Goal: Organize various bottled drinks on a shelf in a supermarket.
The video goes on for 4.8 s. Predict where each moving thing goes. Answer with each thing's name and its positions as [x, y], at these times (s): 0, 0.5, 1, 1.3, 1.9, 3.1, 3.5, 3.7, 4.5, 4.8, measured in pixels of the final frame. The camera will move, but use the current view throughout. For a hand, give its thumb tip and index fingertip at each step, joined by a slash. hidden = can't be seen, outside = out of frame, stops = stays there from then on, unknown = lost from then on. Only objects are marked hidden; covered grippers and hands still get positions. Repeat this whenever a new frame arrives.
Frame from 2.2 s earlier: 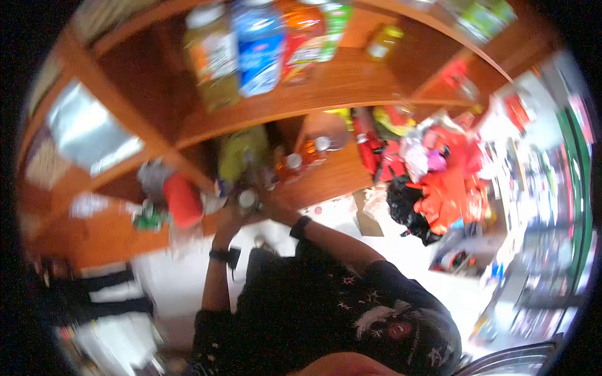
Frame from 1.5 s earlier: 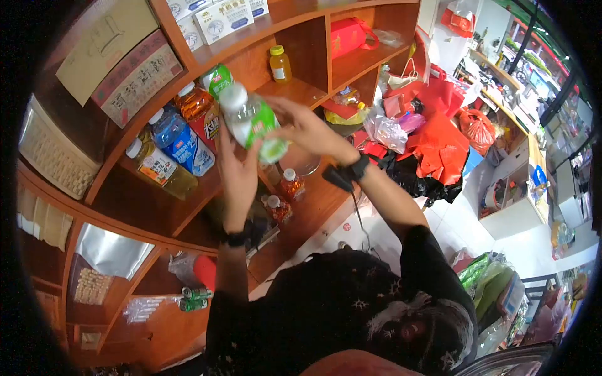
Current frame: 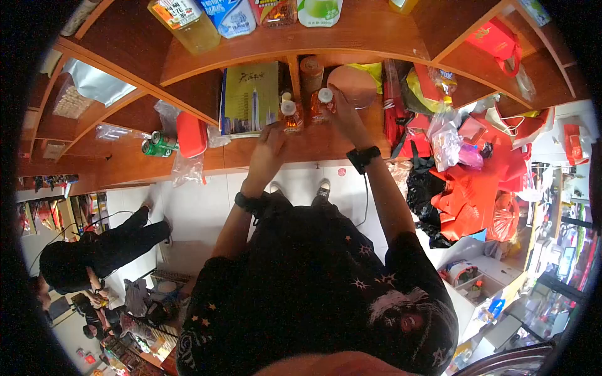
amber iced tea bottle with red label: [322, 104] [322, 130] [327, 130] [344, 101] outside outside outside stops
amber iced tea bottle with red label: [291, 115] [291, 115] [291, 115] [291, 115] [291, 115] [289, 117] [292, 114] [294, 124] [205, 132] [313, 46]
left hand: [286, 140]/[283, 127] [318, 151]/[313, 124] [327, 148]/[319, 109] [330, 125]/[323, 66] [348, 30]/outside [295, 128]/[291, 104] [297, 125]/[294, 104] [295, 133]/[290, 114] [207, 187]/[154, 107] [292, 76]/[261, 18]
right hand: [324, 108]/[329, 88] [325, 130]/[332, 117] [327, 148]/[346, 114] [344, 125]/[375, 84] [377, 17]/[391, 0] outside [314, 88]/[335, 63] [300, 149]/[301, 129] [221, 179]/[227, 87] [315, 74]/[363, 6]

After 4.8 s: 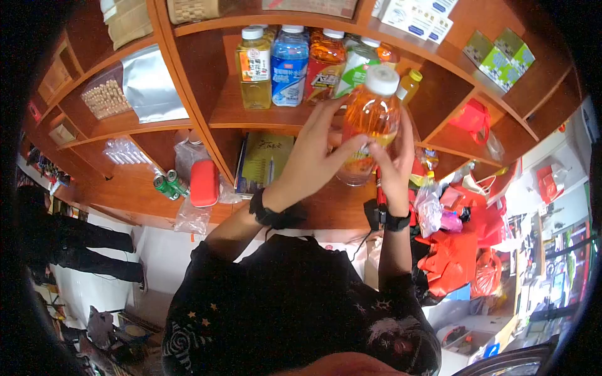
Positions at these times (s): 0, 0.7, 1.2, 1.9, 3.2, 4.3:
amber iced tea bottle with red label: [369, 127] [400, 93] [394, 83] [385, 100] stops
left hand: [362, 143]/[348, 102] [387, 105]/[374, 92] [378, 100]/[364, 101] [339, 348]/[387, 299] unknown
right hand: [367, 145]/[396, 106] [393, 104]/[408, 82] [388, 91]/[399, 75] [404, 101]/[420, 89] [365, 356]/[349, 365] [361, 364]/[346, 363]

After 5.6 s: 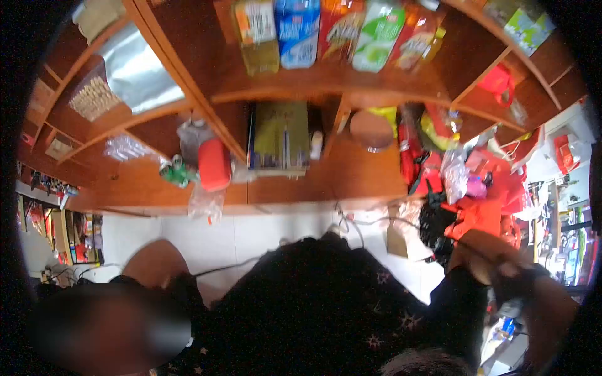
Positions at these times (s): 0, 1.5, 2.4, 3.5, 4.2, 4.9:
yellow tea bottle with white cap: [257, 36] [247, 27] [373, 195] [387, 162] [387, 158] [386, 153]
yellow tea bottle with white cap: hidden [266, 6] [266, 6] [266, 6] [255, 10] [245, 56]
right hand: [512, 366]/[533, 354] [257, 50]/[283, 4] [376, 204]/[381, 184] [391, 168]/[392, 154] [281, 57]/[285, 38] [287, 90]/[300, 39]

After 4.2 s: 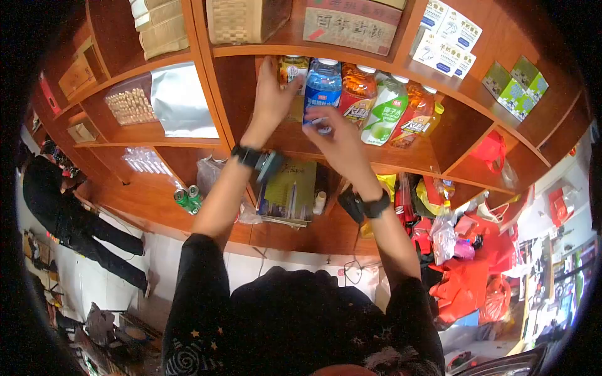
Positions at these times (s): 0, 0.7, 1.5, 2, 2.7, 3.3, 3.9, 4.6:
yellow tea bottle with white cap: [293, 83] [282, 129] [375, 246] [376, 237] [376, 225] stops
yellow tea bottle with white cap: hidden [295, 78] [295, 78] [295, 78] [295, 78] [292, 77] [289, 81] [344, 213]
left hand: [300, 78]/[277, 56] [292, 142]/[266, 117] [374, 252]/[372, 235] [375, 247]/[375, 234] [337, 232]/[339, 223] [300, 67]/[284, 49] [297, 72]/[275, 54] [348, 229]/[346, 201]
right hand: [308, 133]/[313, 117] [309, 162]/[325, 123] [375, 253]/[382, 240] [368, 247]/[382, 228] [361, 252]/[366, 244] [310, 247]/[305, 232] [321, 238]/[309, 221] [355, 230]/[359, 198]

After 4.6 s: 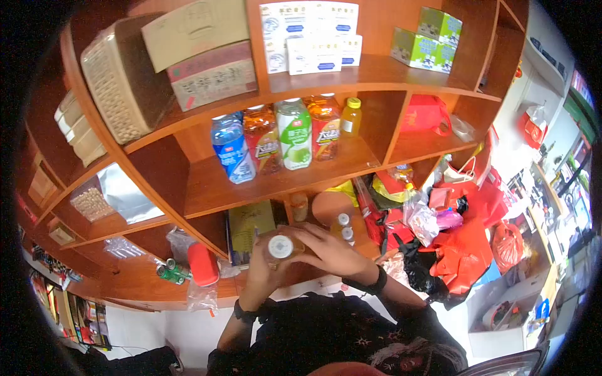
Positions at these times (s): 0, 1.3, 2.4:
yellow tea bottle with white cap: [280, 247] [345, 253] [345, 250]
left hand: [294, 259]/[280, 235] [349, 262]/[342, 248] [262, 243]/[262, 232]
right hand: [296, 259]/[288, 230] [344, 265]/[357, 240] [326, 279]/[328, 275]

